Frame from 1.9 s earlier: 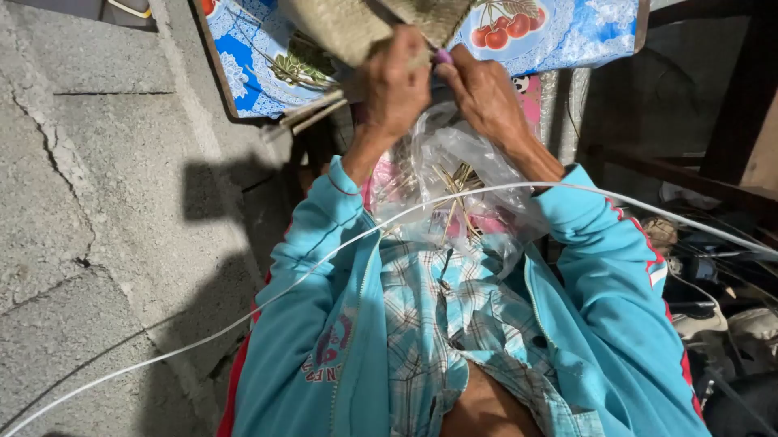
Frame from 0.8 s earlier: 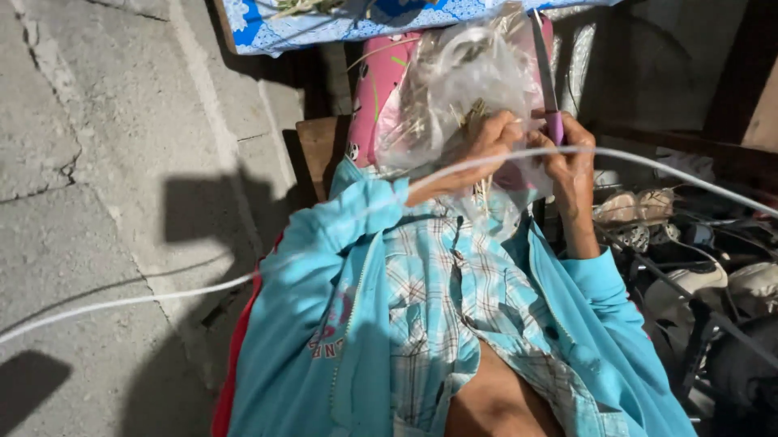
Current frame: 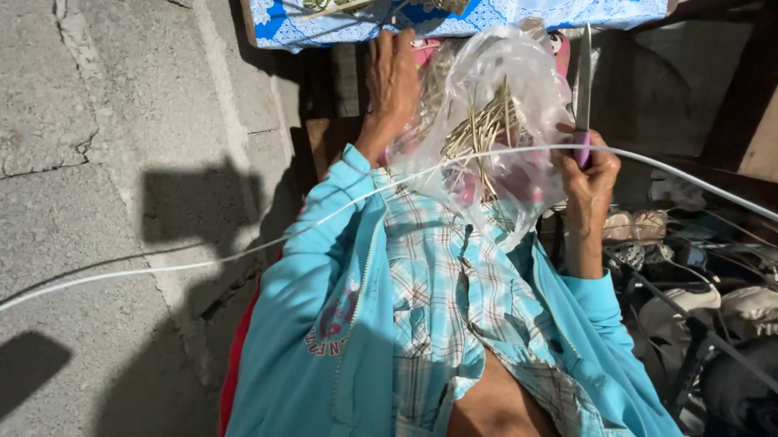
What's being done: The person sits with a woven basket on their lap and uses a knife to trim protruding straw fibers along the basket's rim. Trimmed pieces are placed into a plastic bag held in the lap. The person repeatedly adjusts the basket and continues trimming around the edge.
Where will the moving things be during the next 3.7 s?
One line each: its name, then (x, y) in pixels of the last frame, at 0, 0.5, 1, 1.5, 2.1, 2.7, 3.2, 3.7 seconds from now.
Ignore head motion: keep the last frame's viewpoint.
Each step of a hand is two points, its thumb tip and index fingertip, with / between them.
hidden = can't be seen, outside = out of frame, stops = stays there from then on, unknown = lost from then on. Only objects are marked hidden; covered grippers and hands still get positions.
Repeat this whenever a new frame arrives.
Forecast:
purple-handled knife: (583, 100) (571, 104) (579, 106) (604, 98) (558, 32) (538, 6) outside outside
clear plastic bag: (489, 131) (487, 125) (501, 133) (494, 119) (481, 151) stops
left hand: (409, 57)/(410, 35) (412, 56)/(410, 43) (451, 97)/(454, 100) (507, 173)/(501, 162) outside outside outside outside
right hand: (559, 156)/(554, 138) (544, 152)/(551, 132) (548, 151)/(557, 140) (556, 148)/(565, 129) (553, 84)/(548, 75) (539, 61)/(534, 57) (526, 52)/(526, 61) (515, 48)/(511, 44)

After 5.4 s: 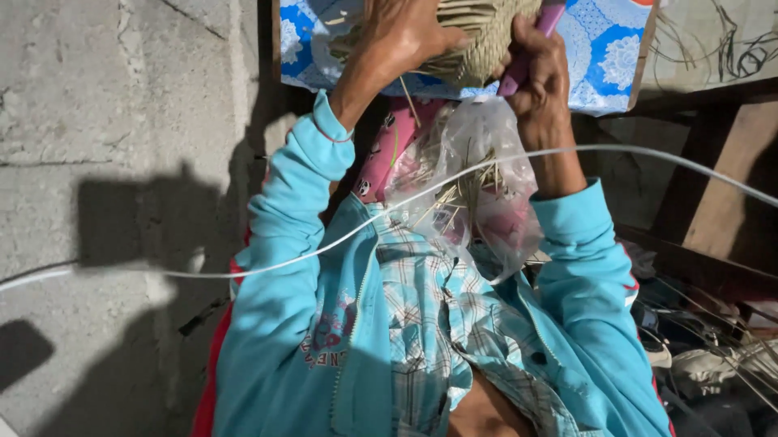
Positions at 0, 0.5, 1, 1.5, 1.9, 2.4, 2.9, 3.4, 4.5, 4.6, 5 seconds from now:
purple-handled knife: (550, 15) (539, 101) (521, 114) (511, 107) (505, 106) (491, 95) (497, 108) (491, 112) (469, 101) (468, 96) (480, 110)
woven straw basket: (468, 36) (455, 76) (465, 86) (469, 81) (469, 77) (464, 73) (462, 80) (456, 83) (452, 82) (452, 82) (450, 88)
bunch of straw trimmings: hidden (370, 83) (375, 114) (381, 108) (389, 110) (392, 108) (377, 131) (368, 138) (381, 131) (385, 130) (365, 158)
right hand: (515, 21)/(520, 29) (487, 123)/(489, 127) (500, 150)/(500, 154) (517, 151)/(510, 141) (510, 151)/(506, 143) (499, 135)/(497, 130) (505, 150)/(498, 148) (501, 155)/(497, 154) (483, 143)/(481, 147) (483, 139)/(481, 145) (489, 148)/(488, 158)

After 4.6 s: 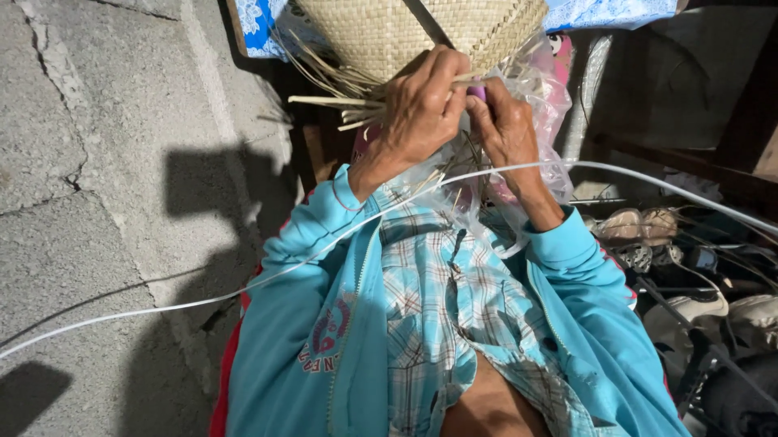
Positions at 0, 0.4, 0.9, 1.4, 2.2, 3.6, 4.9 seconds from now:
purple-handled knife: (445, 46) (462, 62) (458, 71) (452, 68) (442, 64) (441, 87) (432, 95)
woven straw basket: (421, 33) (421, 41) (424, 42) (421, 41) (414, 40) (408, 50) (400, 66)
bunch of straw trimmings: (350, 108) (334, 143) (338, 134) (348, 120) (347, 120) (348, 141) (349, 159)
left hand: (456, 80)/(458, 77) (442, 86)/(437, 88) (453, 88)/(446, 82) (436, 92)/(442, 89) (437, 90)/(439, 94) (430, 104)/(432, 101) (429, 124)/(426, 113)
right hand: (469, 98)/(471, 103) (476, 109)/(480, 118) (476, 125)/(481, 137) (468, 117)/(476, 134) (459, 110)/(473, 126) (464, 132)/(477, 143) (455, 134)/(465, 143)

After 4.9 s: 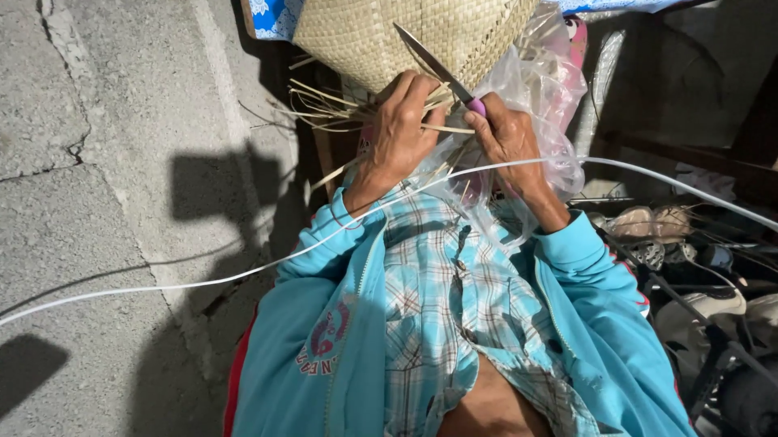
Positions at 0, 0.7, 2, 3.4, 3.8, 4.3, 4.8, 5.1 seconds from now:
purple-handled knife: (445, 75) (446, 91) (440, 72) (619, 118) (657, 99) (650, 87) (643, 81) (677, 80)
woven straw basket: (413, 42) (413, 49) (404, 44) (396, 75) (396, 75) (386, 75) (386, 71) (375, 55)
clear plastic bag: (529, 109) (529, 109) (529, 109) (547, 120) (542, 114) (533, 129) (528, 125) (556, 133)
bunch of straw trimmings: (359, 140) (360, 134) (355, 117) (520, 113) (518, 127) (492, 162) stops
left hand: (442, 105)/(439, 92) (433, 101)/(433, 94) (412, 88)/(425, 82) (565, 104)/(552, 113) (583, 149)/(587, 120) (447, 143)/(414, 110) (427, 126)/(409, 125) (405, 96)/(404, 90)
right hand: (468, 115)/(478, 126) (473, 129)/(478, 134) (468, 106)/(471, 115) (591, 170)/(607, 199) (619, 152)/(627, 174) (623, 143)/(621, 156) (617, 136)/(616, 145) (643, 131)/(666, 115)

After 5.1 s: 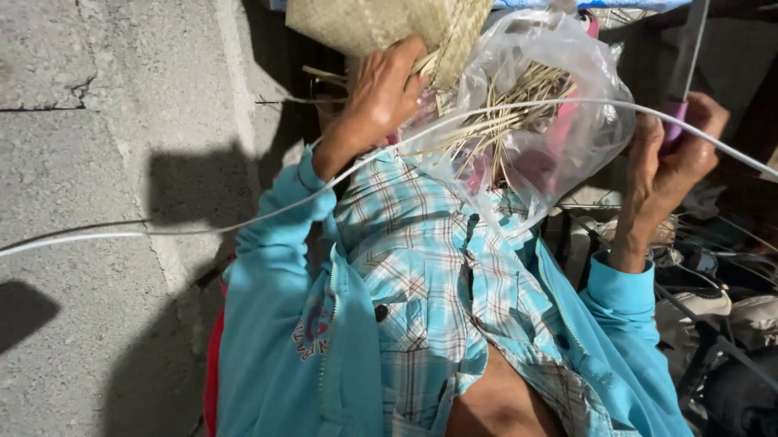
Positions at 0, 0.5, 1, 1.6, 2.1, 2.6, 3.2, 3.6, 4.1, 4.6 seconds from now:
purple-handled knife: (686, 67) (544, 71) (494, 83) (485, 89) (481, 92) (474, 94) (454, 94) (458, 104) (454, 112) (441, 102)
woven straw basket: (389, 30) (439, 49) (444, 52) (447, 55) (448, 54) (446, 57) (434, 61) (439, 70) (439, 75) (429, 76)
left hand: (415, 76)/(415, 68) (433, 107)/(445, 93) (466, 95)/(460, 95) (469, 101)/(466, 106) (468, 105)/(462, 108) (464, 103)/(462, 109) (451, 103)/(450, 107) (448, 119)/(448, 121) (443, 128)/(446, 130) (431, 122)/(442, 124)
right hand: (651, 115)/(671, 103) (547, 125)/(545, 125) (511, 137)/(509, 117) (507, 140)/(505, 124) (506, 143)/(500, 126) (496, 144)/(491, 133) (477, 131)/(477, 128) (484, 144)/(482, 142) (479, 152)/(480, 152) (468, 141)/(476, 151)

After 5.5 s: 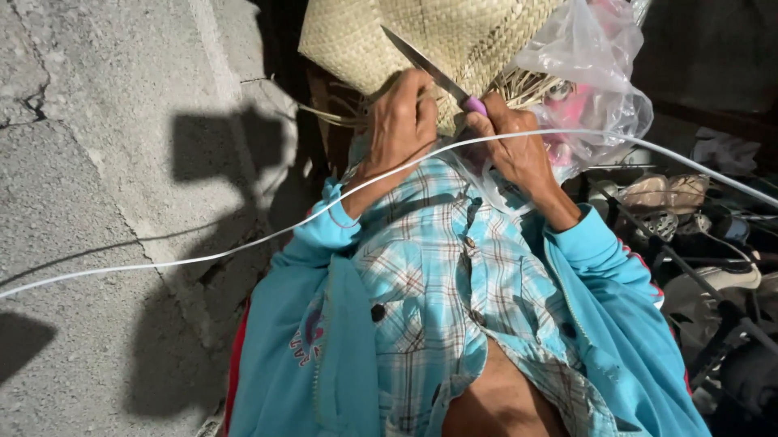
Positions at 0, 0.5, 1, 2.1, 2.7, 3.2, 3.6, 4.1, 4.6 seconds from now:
purple-handled knife: (440, 76) (446, 88) (435, 85) (441, 99) (429, 94) (417, 86) (413, 84) (415, 83) (431, 88)
woven straw basket: (425, 42) (434, 50) (424, 52) (432, 62) (420, 61) (408, 59) (400, 58) (402, 51) (416, 60)
left hand: (426, 95)/(429, 93) (439, 109)/(441, 108) (429, 114)/(439, 111) (443, 117)/(441, 120) (431, 114)/(437, 114) (421, 114)/(431, 109) (419, 109)/(430, 106) (428, 102)/(432, 91) (434, 109)/(434, 108)
right hand: (470, 114)/(482, 125) (477, 132)/(490, 141) (468, 127)/(479, 135) (477, 141)/(484, 144) (461, 133)/(473, 135) (451, 120)/(470, 128) (453, 119)/(470, 126) (454, 115)/(464, 124) (463, 124)/(477, 131)

